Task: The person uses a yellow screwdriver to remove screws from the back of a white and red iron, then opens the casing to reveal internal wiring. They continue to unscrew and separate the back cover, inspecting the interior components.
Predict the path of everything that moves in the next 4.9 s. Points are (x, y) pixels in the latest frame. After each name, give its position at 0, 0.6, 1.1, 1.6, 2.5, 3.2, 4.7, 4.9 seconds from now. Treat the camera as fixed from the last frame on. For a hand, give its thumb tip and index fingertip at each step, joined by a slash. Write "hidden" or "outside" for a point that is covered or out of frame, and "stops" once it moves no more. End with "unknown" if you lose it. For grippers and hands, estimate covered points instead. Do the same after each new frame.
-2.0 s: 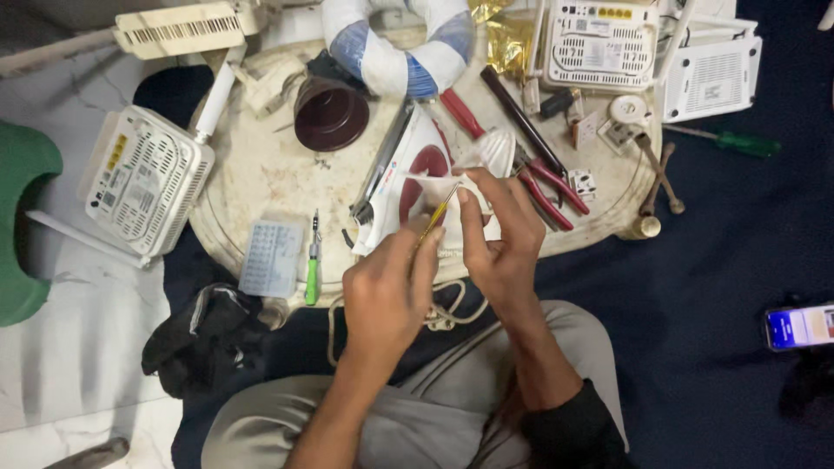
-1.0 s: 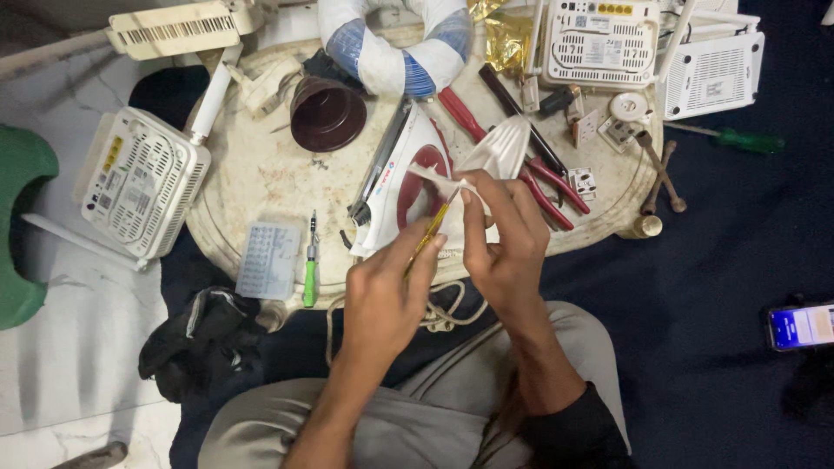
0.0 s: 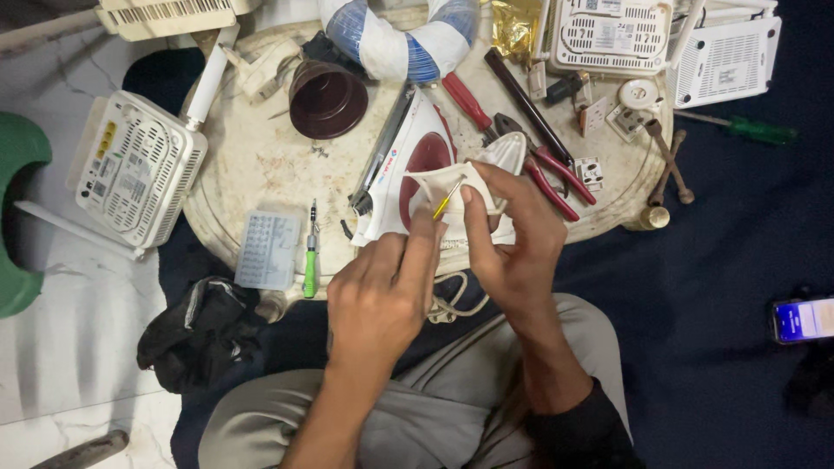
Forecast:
yellow screwdriver: (438, 212) (434, 220) (440, 241) (412, 264) (422, 269) (436, 264) (435, 235) (433, 235)
white plastic iron back cover: (472, 176) (477, 173) (516, 150) (520, 152) (517, 149) (513, 150) (468, 185) (468, 181)
left hand: (441, 237)/(428, 211) (429, 236)/(437, 235) (434, 257)/(437, 240) (438, 263)/(427, 239) (450, 267)/(431, 245) (454, 262)/(437, 243) (426, 262)/(418, 258) (417, 252)/(427, 260)
right hand: (469, 193)/(480, 167) (468, 202)/(474, 181) (489, 216)/(509, 212) (489, 218)/(509, 220) (496, 216)/(517, 209) (491, 220)/(532, 209) (477, 205)/(481, 182) (480, 204)/(479, 179)

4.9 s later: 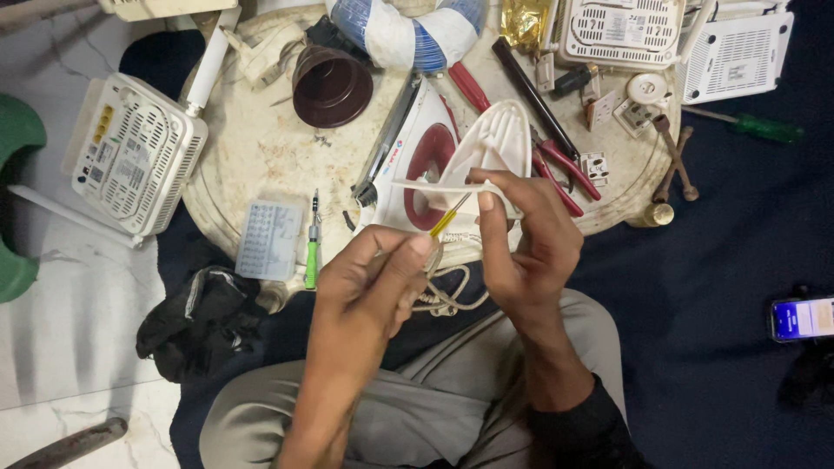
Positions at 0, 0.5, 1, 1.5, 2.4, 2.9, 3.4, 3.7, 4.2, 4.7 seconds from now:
yellow screwdriver: (438, 228) (438, 219) (444, 227) (446, 240) (433, 242) (440, 245) (445, 247) (438, 257) stops
white plastic iron back cover: (476, 172) (472, 181) (468, 187) (473, 201) (471, 209) (472, 207) (487, 186) (488, 186) (481, 189) (479, 192)
left hand: (421, 246)/(431, 253) (441, 242)/(421, 224) (437, 247)/(427, 249) (448, 256)/(437, 237) (435, 259)/(430, 236) (437, 263)/(429, 238) (442, 268)/(420, 249) (437, 276)/(417, 250) (429, 274)/(418, 259) (442, 276)/(417, 251)
right hand: (487, 196)/(487, 170) (485, 184)/(488, 153) (488, 191)/(497, 166) (525, 199)/(532, 168) (518, 208)/(527, 179) (512, 217)/(525, 181) (504, 220)/(519, 195) stops

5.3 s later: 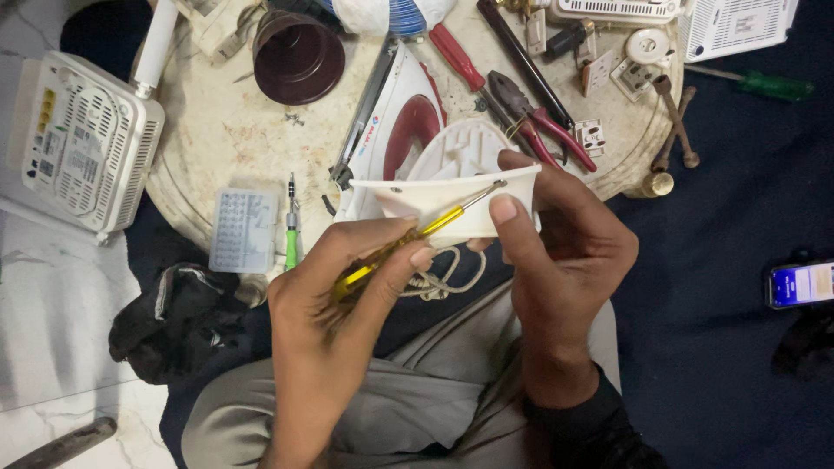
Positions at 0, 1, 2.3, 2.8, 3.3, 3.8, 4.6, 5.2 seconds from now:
yellow screwdriver: (416, 237) (308, 188) (330, 245) stops
white plastic iron back cover: (456, 189) (455, 205) (471, 312) outside outside outside outside outside
green precision screwdriver: (292, 232) hidden (345, 382) outside outside outside outside outside
small metal screwdriver bit: (292, 176) hidden hidden (512, 381) (557, 411) (586, 458) outside outside
left hand: (417, 257)/(403, 226) (319, 200)/(304, 190) (351, 325)/(326, 323) outside outside outside outside outside
right hand: (501, 200)/(515, 165) (502, 150)/(507, 120) (503, 201)/(506, 162) outside/(617, 468) outside outside outside outside

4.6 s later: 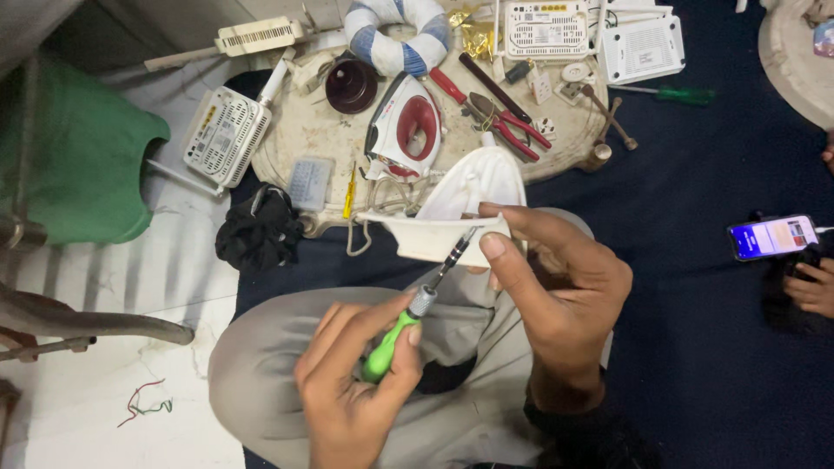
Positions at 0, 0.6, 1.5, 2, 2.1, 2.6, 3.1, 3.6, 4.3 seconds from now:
white plastic iron back cover: (456, 212) (426, 144) (372, 130) (363, 137) (375, 145) (346, 137) stops
green precision screwdriver: (414, 310) (385, 272) (365, 243) (361, 228) (370, 233) (398, 196) (428, 186) (420, 184) (428, 192)
small metal screwdriver bit: (470, 233) (433, 206) (403, 176) (384, 167) (386, 163) (397, 146) (394, 160) (393, 168) (364, 178)
left hand: (412, 336)/(402, 298) (381, 292)/(364, 253) (352, 246)/(383, 250) (363, 237)/(359, 226) (373, 240)/(373, 227) (402, 209)/(396, 195) (395, 170)/(388, 162) (387, 167)/(394, 161) (350, 177)/(357, 176)
right hand: (492, 245)/(500, 215) (451, 206)/(455, 183) (414, 176)/(416, 154) (414, 159)/(419, 133) (417, 161)/(414, 139) (404, 186)/(392, 179) (411, 179)/(410, 171) (403, 183)/(401, 164) (411, 189)/(410, 187)

